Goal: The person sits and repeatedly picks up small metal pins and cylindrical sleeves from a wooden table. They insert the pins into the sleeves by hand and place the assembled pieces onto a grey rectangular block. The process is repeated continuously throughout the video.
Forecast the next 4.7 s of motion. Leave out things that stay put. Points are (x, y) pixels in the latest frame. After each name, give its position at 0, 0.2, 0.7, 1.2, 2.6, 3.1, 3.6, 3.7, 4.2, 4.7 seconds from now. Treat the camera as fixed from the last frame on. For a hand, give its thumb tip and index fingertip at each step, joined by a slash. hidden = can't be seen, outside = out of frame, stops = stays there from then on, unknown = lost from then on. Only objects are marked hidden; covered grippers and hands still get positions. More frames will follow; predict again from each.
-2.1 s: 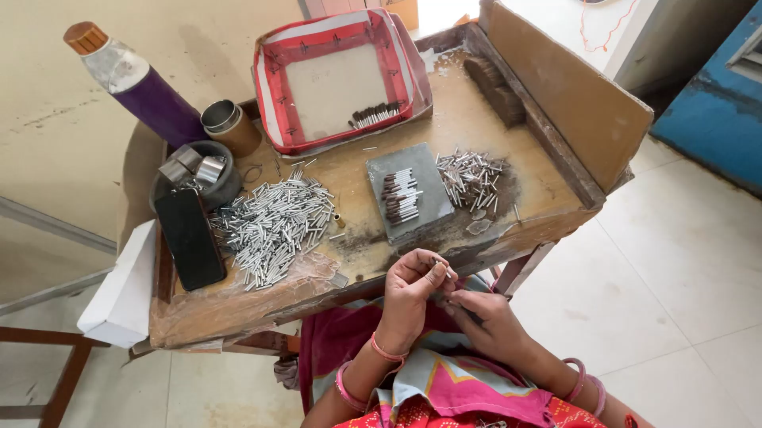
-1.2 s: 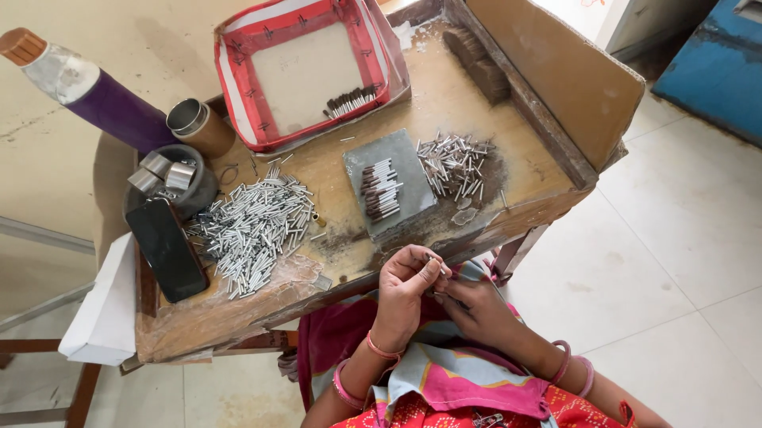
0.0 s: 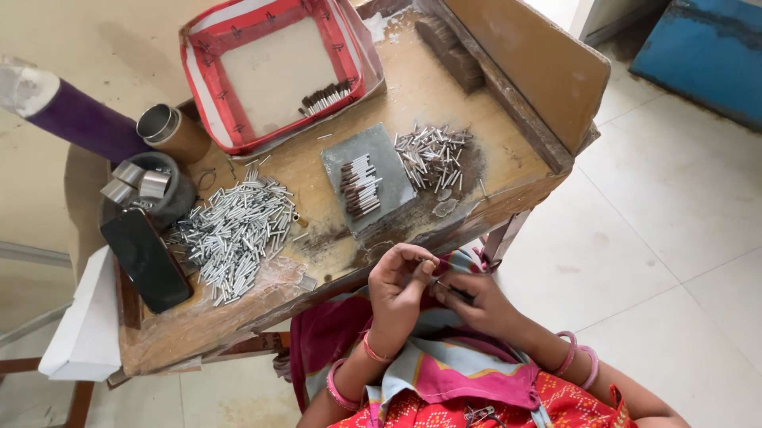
small metal sleeve with brown bristles: (431, 273) (443, 276) (447, 277) (450, 279) (458, 282) (441, 276) (454, 282) (453, 286) (456, 283) (454, 276)
left hand: (430, 263)/(428, 259) (439, 271)/(437, 270) (440, 280)/(440, 276) (442, 273)/(440, 275) (451, 278)/(445, 278) (437, 272)/(440, 271) (452, 285)/(443, 284) (447, 282)/(444, 283) (452, 282)/(443, 280) (455, 282)/(444, 280)
right hand: (440, 296)/(438, 296) (451, 289)/(443, 278) (453, 287)/(451, 281) (461, 287)/(462, 284) (473, 288)/(472, 283) (466, 295)/(464, 290) (465, 295)/(463, 287) (466, 300)/(464, 293) (465, 294)/(461, 287) (465, 293)/(460, 288)

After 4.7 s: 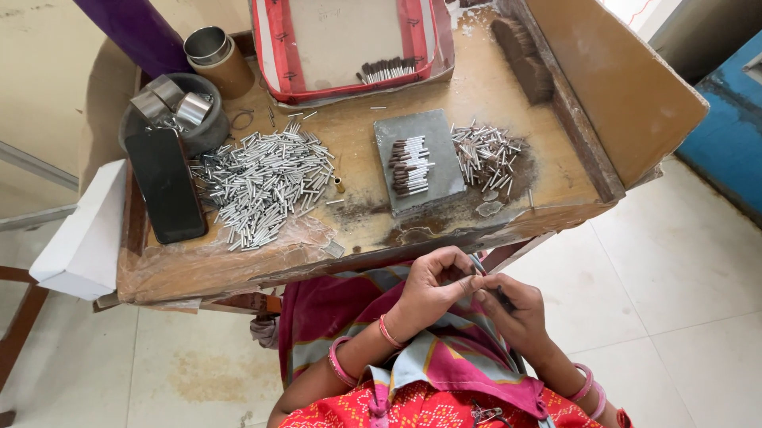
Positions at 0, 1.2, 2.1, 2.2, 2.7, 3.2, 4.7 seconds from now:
left hand: (479, 281)/(468, 277) (478, 274)/(470, 275) (481, 279)/(478, 278) (476, 274)/(476, 273) (462, 267)/(462, 268) (462, 266)/(462, 266) (477, 268)/(474, 266)
right hand: (481, 294)/(478, 288) (473, 292)/(472, 287) (486, 295)/(483, 291) (482, 297)/(481, 294) (468, 301)/(471, 298) (466, 298)/(467, 298) (482, 293)/(481, 287)

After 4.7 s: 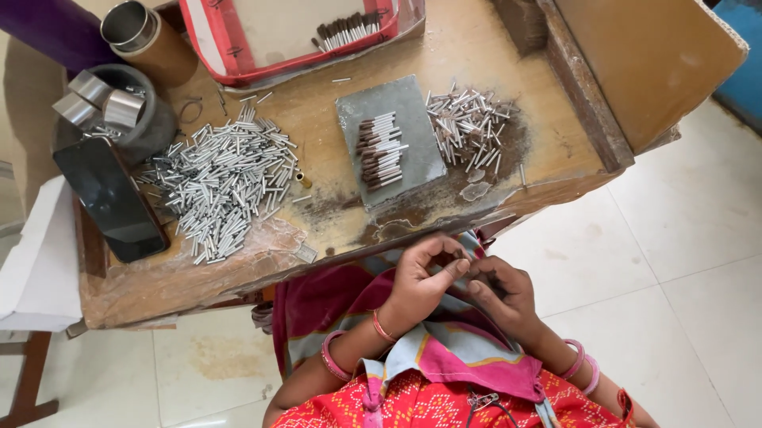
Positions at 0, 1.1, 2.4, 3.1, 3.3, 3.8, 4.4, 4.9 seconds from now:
small metal sleeve with brown bristles: (466, 269) (474, 268) (399, 182) stops
small metal sleeve with brown bristles: (522, 174) (522, 174) (520, 185) (471, 240) (460, 237) (466, 257) (439, 287) (426, 288)
left hand: (466, 263)/(463, 260) (467, 270)/(467, 263) (399, 177)/(387, 155) (459, 235)/(461, 233) (452, 233)/(453, 230) (457, 259)/(456, 258) (431, 287)/(433, 284) (413, 286)/(412, 282)
right hand: (474, 284)/(473, 277) (478, 280)/(482, 276) (527, 194)/(538, 192) (482, 243)/(478, 224) (477, 256)/(464, 230) (471, 271)/(464, 233) (445, 292)/(445, 282) (433, 292)/(437, 288)

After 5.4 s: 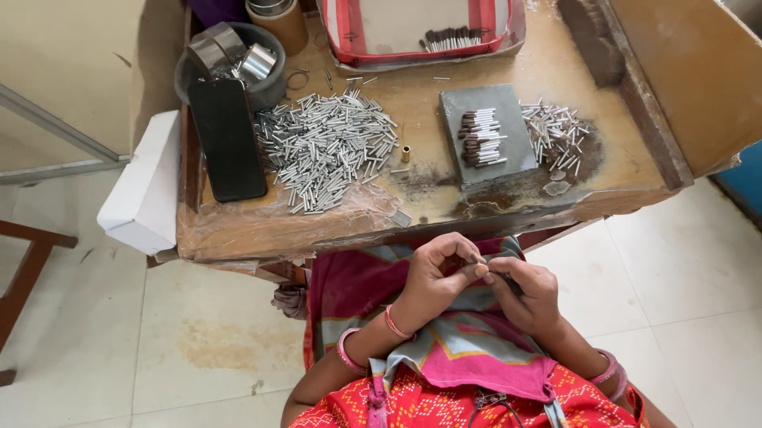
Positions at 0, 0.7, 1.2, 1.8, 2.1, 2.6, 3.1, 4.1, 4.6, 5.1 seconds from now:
small metal sleeve with brown bristles: (481, 264) (508, 260) (490, 158) (490, 165) (490, 165) (490, 165) (490, 165) (490, 165) (490, 165) hidden
small metal sleeve with brown bristles: hidden hidden (581, 166) (548, 220) (534, 218) (526, 240) (531, 254) (529, 260) (526, 265) (511, 181)
left hand: (484, 268)/(474, 263) (508, 260)/(504, 254) (490, 161)/(489, 147) (537, 211)/(537, 210) (527, 211)/(529, 209) (519, 240)/(520, 235) (525, 255)/(531, 250) (527, 260)/(526, 254) (525, 258)/(522, 254) (507, 184)/(507, 179)
right hand: (489, 273)/(492, 266) (516, 268)/(515, 260) (583, 171)/(592, 172) (553, 227)/(556, 217) (555, 240)/(542, 210) (534, 255)/(530, 215) (530, 264)/(536, 253) (530, 268)/(531, 258) (530, 271)/(530, 266) (580, 173)/(571, 160)

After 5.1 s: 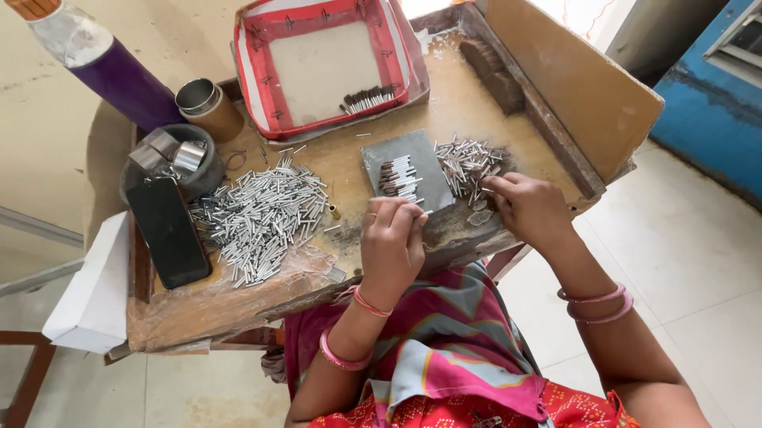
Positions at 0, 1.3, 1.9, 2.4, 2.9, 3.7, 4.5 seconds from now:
small metal sleeve with brown bristles: hidden hidden (479, 192) (443, 241) (454, 252) (466, 266) (465, 273)
left hand: (422, 217)/(419, 214) (450, 211)/(463, 192) (428, 241)/(425, 242) (435, 238)/(430, 237) (445, 248)/(441, 246) (456, 264)/(457, 256) (455, 264)/(454, 260)
right hand: (496, 193)/(486, 183) (463, 222)/(461, 200) (482, 195)/(487, 170) (467, 254)/(452, 234) (459, 261)/(453, 229) (469, 272)/(475, 265) (475, 282)/(472, 273)

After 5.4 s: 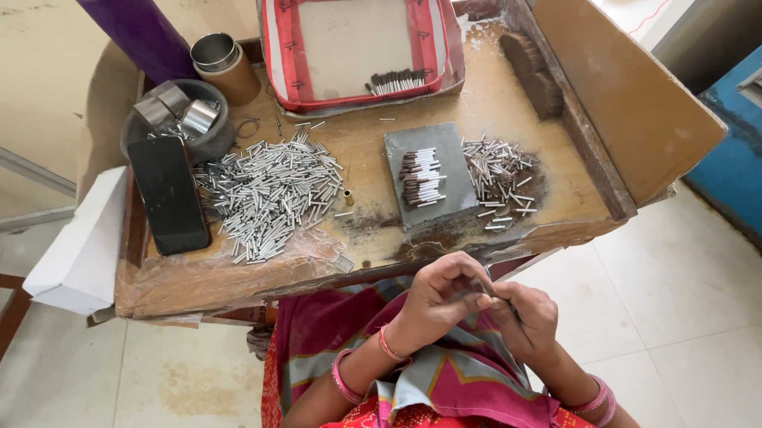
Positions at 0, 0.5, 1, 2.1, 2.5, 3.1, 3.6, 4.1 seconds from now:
small metal sleeve with brown bristles: (489, 296) (467, 278) (477, 278) (495, 282) (494, 275) (495, 289) stops
left hand: (485, 296)/(482, 287) (467, 277)/(468, 275) (473, 274)/(471, 274) (490, 279)/(490, 279) (490, 280)/(490, 279) (492, 288)/(491, 287) stops
right hand: (490, 297)/(491, 291) (480, 302)/(481, 299) (483, 288)/(473, 274) (461, 323)/(455, 308) (457, 330)/(452, 320) (452, 337)/(447, 323) stops

